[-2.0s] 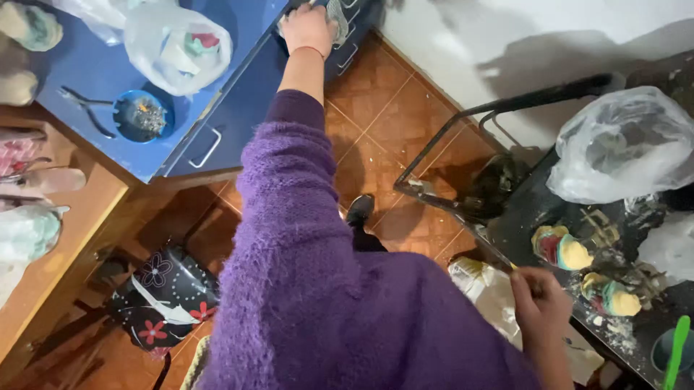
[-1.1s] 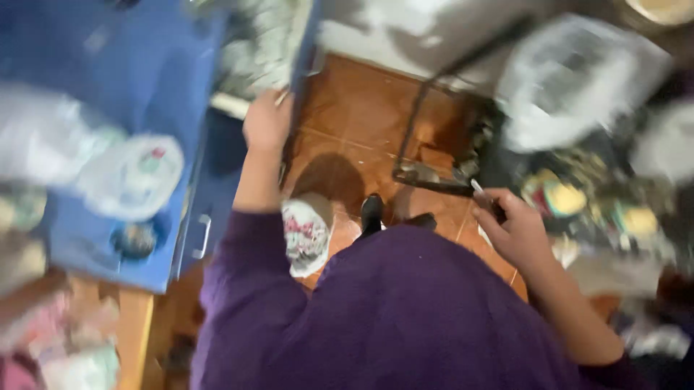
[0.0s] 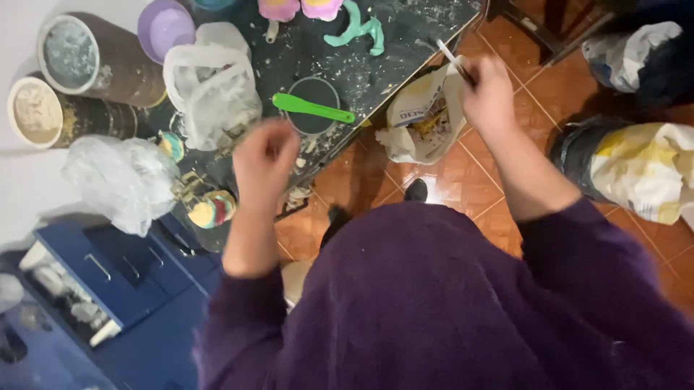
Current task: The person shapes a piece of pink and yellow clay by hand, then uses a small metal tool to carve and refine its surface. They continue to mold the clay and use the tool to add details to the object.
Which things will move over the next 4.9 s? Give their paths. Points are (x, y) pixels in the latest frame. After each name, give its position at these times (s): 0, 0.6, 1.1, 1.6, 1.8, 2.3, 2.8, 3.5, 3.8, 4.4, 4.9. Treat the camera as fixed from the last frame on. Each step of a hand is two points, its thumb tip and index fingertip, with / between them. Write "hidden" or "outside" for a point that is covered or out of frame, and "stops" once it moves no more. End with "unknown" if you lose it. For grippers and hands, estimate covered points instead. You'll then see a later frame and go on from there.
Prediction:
pink dental impression in a metal tray: (321, 8) (350, 48) (320, 13) (431, 107) (437, 119) (447, 124) (440, 121) (444, 124) (446, 128) (469, 129) (478, 134)
yellow plaster dental cast: hidden (355, 43) (311, 28) (417, 118) (418, 129) (423, 134) (435, 133) (440, 138) (442, 144) (449, 137) (459, 144)
metal knife tool with a dark wooden handle: (460, 67) (423, 42) (421, 34) (421, 34) (421, 34) (421, 34) hidden hidden hidden hidden hidden
left hand: (294, 140)/(288, 128) (324, 60)/(365, 26) (333, 44)/outside (416, 113)/(406, 78) (424, 128)/(406, 92) (437, 127)/(413, 100) (439, 123)/(426, 103) (432, 127)/(430, 112) (438, 134)/(426, 114) (471, 165)/(448, 103) (468, 171)/(464, 110)
right hand: (466, 80)/(471, 71) (431, 58)/(425, 43) (412, 63)/(406, 48) (421, 134)/(446, 89) (433, 148)/(455, 105) (450, 146)/(463, 110) (457, 123)/(462, 102) (479, 118)/(471, 120) (494, 113)/(483, 94) (464, 157)/(477, 113) (478, 157)/(482, 121)

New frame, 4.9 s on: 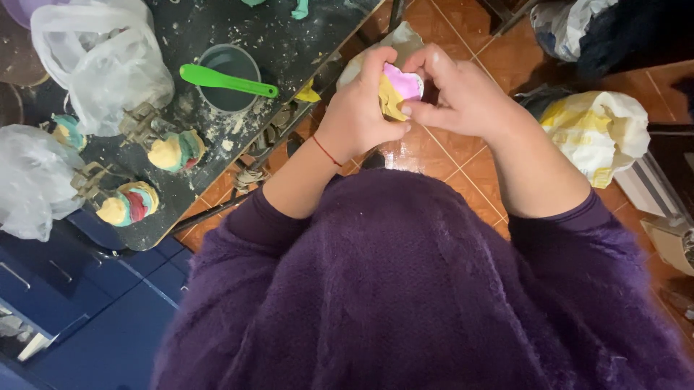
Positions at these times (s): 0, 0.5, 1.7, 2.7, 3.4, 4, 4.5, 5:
pink dental impression in a metal tray: (404, 82) (403, 80) (414, 89) (398, 88) (400, 85) (399, 92) (401, 105) (404, 95)
yellow plaster dental cast: (389, 97) (388, 88) (396, 97) (380, 84) (387, 89) (390, 97) (389, 109) (391, 105)
left hand: (401, 128)/(393, 57) (402, 124)/(386, 42) (404, 133)/(391, 55) (411, 116)/(397, 60) (410, 122)/(386, 41) (411, 132)/(392, 53) (401, 142)/(388, 73) (402, 135)/(387, 71)
right hand: (409, 111)/(411, 69) (418, 85)/(409, 61) (434, 113)/(417, 66) (410, 107)/(417, 81) (414, 78)/(413, 72) (408, 81)/(406, 78) (408, 86)/(400, 86) (408, 122)/(402, 87)

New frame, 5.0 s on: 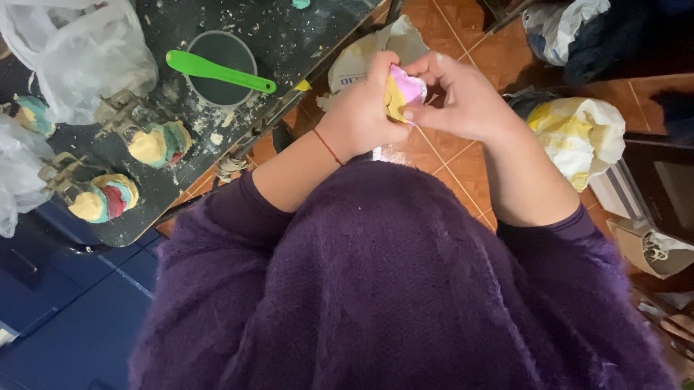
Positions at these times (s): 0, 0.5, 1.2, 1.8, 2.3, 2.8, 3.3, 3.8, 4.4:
pink dental impression in a metal tray: (409, 88) (411, 88) (410, 82) (404, 86) (394, 78) (365, 78) (352, 56) (427, 55) (441, 71)
yellow plaster dental cast: (394, 97) (398, 100) (400, 88) (391, 92) (382, 88) (353, 91) (355, 77) (422, 84) (434, 97)
metal knife tool with a dark wooden handle: hidden hidden hidden hidden hidden hidden outside (509, 144) (500, 169)
left hand: (403, 130)/(393, 61) (400, 123)/(394, 60) (405, 112)/(392, 59) (390, 114)/(387, 58) (398, 117)/(380, 55) (348, 73)/(345, 53) (340, 62)/(329, 45) (408, 59)/(413, 34) (433, 76)/(433, 55)
right hand: (410, 117)/(407, 80) (418, 111)/(409, 79) (415, 108)/(415, 64) (442, 91)/(431, 62) (402, 98)/(413, 93) outside outside (466, 129)/(503, 129) (464, 148)/(480, 155)

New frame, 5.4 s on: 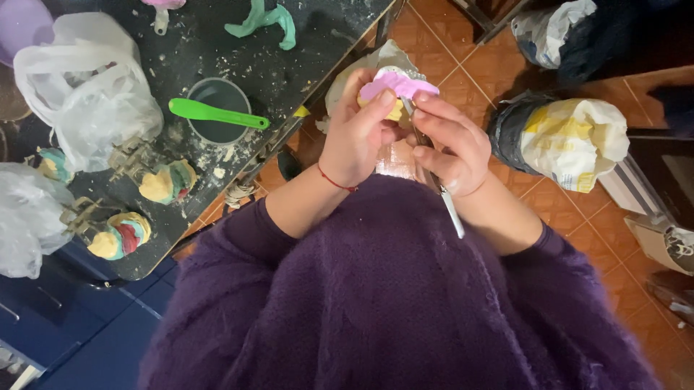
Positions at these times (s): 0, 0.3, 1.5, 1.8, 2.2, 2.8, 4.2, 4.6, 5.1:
pink dental impression in a metal tray: (398, 86) (390, 89) (390, 115) (399, 124) (403, 129) (392, 98) (364, 130) (359, 130) (374, 78)
yellow plaster dental cast: (388, 107) (398, 112) (376, 127) (390, 134) (394, 136) (384, 104) (359, 128) (352, 123) (363, 82)
metal knife tool with a dark wooden handle: (432, 168) (462, 127) (496, 160) (499, 166) (485, 176) (445, 99) (413, 129) (408, 112) (421, 51)
left hand: (387, 98)/(384, 76) (390, 104)/(386, 79) (395, 146)/(385, 90) (403, 156)/(393, 93) (418, 160)/(408, 96) (401, 127)/(376, 68) (387, 146)/(365, 97) (383, 139)/(354, 95) (393, 95)/(361, 54)
right hand: (401, 143)/(422, 151) (434, 100)/(455, 107) (446, 168)/(483, 147) (449, 178)/(480, 155) (445, 170)/(476, 162) (413, 90)/(413, 84) (382, 116)/(387, 111) (372, 108)/(379, 105) (386, 57)/(386, 53)

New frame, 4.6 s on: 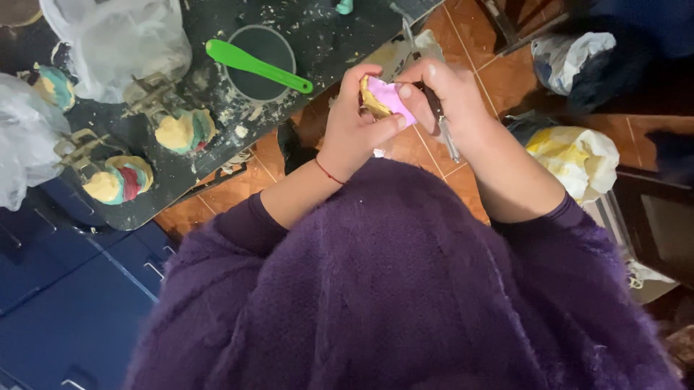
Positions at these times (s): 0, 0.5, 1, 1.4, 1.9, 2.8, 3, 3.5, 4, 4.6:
pink dental impression in a metal tray: (390, 99) (411, 62) (409, 20) outside outside (390, 7) (393, 13) outside outside outside
yellow plaster dental cast: (372, 100) (393, 61) (393, 21) outside outside (370, 1) (372, 7) (366, 2) outside outside
metal knife tool with a dark wooden handle: (433, 100) (459, 44) outside outside outside outside outside outside outside outside
left hand: (397, 124)/(380, 72) (418, 82)/(396, 33) (419, 36)/outside outside outside (401, 17)/outside (402, 21)/outside (381, 29)/outside (337, 33)/outside (293, 12)/outside
right hand: (398, 87)/(405, 86) (423, 41)/(424, 37) outside outside outside outside outside outside outside outside

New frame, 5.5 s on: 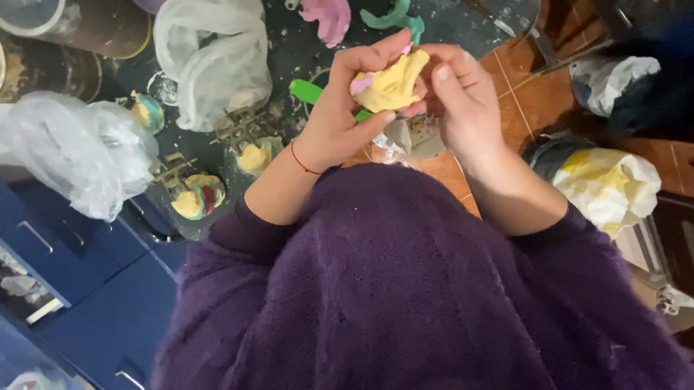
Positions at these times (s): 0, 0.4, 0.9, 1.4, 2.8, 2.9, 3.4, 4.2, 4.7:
yellow plaster dental cast: (390, 83) (469, 80) (511, 117) (511, 135) (500, 137) (497, 139) (503, 127) (510, 119) (512, 108)
left hand: (390, 117)/(380, 67) (444, 111)/(457, 38) (492, 146)/(533, 80) (488, 154)/(539, 108) (480, 153)/(517, 105) (480, 152)/(517, 105) (484, 144)/(519, 84) (485, 150)/(515, 66) (492, 151)/(499, 76)
right hand: (441, 66)/(416, 53) (512, 80)/(503, 66) (543, 107)/(553, 109) (547, 96)/(541, 119) (536, 111)/(522, 130) (526, 116)/(517, 140) (522, 109)/(518, 131) (569, 104)/(529, 130) (517, 138)/(542, 124)

